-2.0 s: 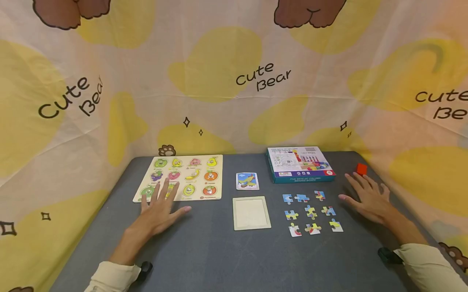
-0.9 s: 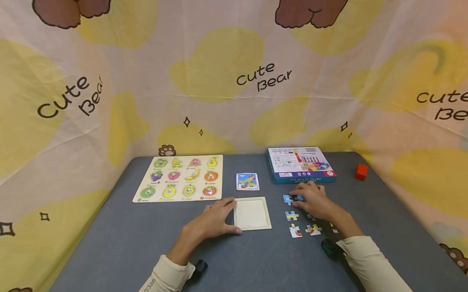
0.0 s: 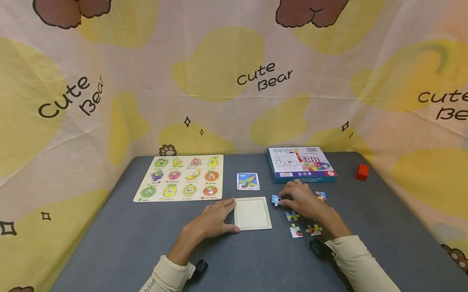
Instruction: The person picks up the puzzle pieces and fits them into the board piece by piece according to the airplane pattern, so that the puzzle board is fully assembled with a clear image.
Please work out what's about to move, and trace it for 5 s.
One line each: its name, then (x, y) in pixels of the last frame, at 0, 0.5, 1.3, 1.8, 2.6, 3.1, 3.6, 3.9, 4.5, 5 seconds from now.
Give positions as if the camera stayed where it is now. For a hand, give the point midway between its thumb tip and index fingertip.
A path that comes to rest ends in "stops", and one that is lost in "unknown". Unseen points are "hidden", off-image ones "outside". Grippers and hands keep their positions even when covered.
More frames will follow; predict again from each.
blue sky corner puzzle piece: (276, 200) (253, 205) (240, 206) stops
blue sky edge puzzle piece: (302, 199) (302, 199) (302, 199) (302, 199) (302, 199) (302, 199) (302, 199) (302, 199) (302, 199) (289, 200)
right hand: (276, 201) (253, 206) (240, 206) (240, 205) (256, 204) (282, 204) (300, 203) (302, 202) (303, 203) (290, 203)

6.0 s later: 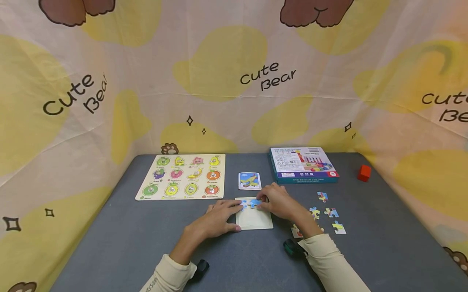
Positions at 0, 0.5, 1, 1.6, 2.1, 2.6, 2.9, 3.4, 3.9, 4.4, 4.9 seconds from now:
right hand: (255, 205) (250, 205) (249, 205) (249, 205) (250, 205) (270, 201) (289, 198) (314, 195) (321, 195) stops

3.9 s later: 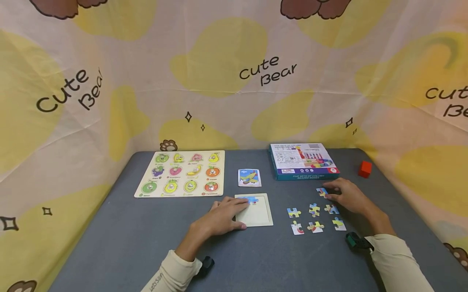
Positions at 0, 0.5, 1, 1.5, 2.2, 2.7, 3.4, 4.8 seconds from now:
blue and red corner puzzle piece: (322, 192) (322, 193) (323, 193) (309, 194) (276, 196) (262, 200) stops
right hand: (322, 193) (322, 195) (323, 195) (308, 196) (276, 198) (263, 201) (258, 201) (257, 203)

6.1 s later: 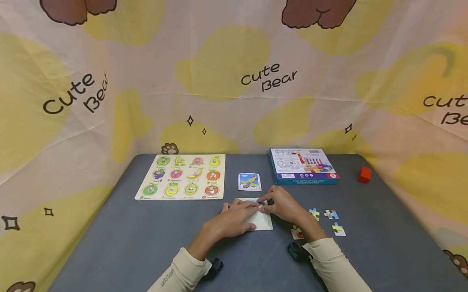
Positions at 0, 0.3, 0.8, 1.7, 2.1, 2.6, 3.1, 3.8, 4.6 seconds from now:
blue and green edge puzzle piece: (293, 217) (293, 217) (293, 217) (292, 217) (289, 216) (271, 213) (251, 215) (243, 214) (243, 214)
left hand: (256, 217) (256, 217) (254, 217) (239, 219) stops
right hand: (257, 207) (261, 206) (286, 216) (292, 222) (288, 219) (271, 215) (251, 217) (241, 216) (242, 215)

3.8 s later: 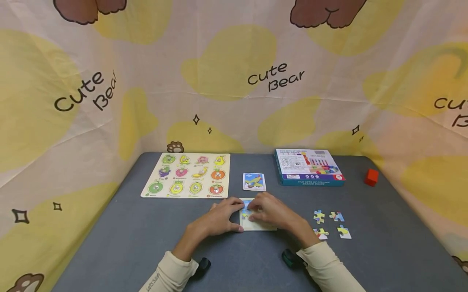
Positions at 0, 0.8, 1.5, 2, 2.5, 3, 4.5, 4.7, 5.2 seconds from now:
yellow and blue center puzzle piece: (319, 217) (319, 217) (319, 217) (319, 217) (319, 217) (319, 217) (308, 212) (298, 212) (273, 211)
right hand: (246, 216) (246, 215) (247, 215) (254, 214) (283, 213) (313, 214) (308, 218) (298, 216) (274, 214)

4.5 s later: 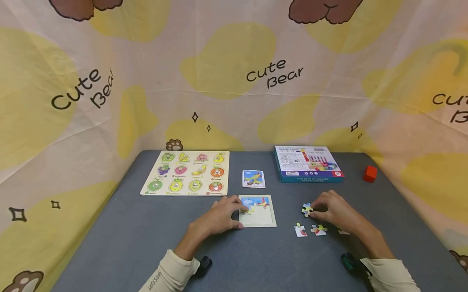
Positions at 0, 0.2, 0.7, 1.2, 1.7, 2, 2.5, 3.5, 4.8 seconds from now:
yellow and blue center puzzle piece: (307, 209) (297, 209) (272, 208) (258, 211) stops
right hand: (307, 214) (297, 213) (274, 211) (260, 212) (257, 212) (254, 211) (253, 212) (254, 209) (323, 210)

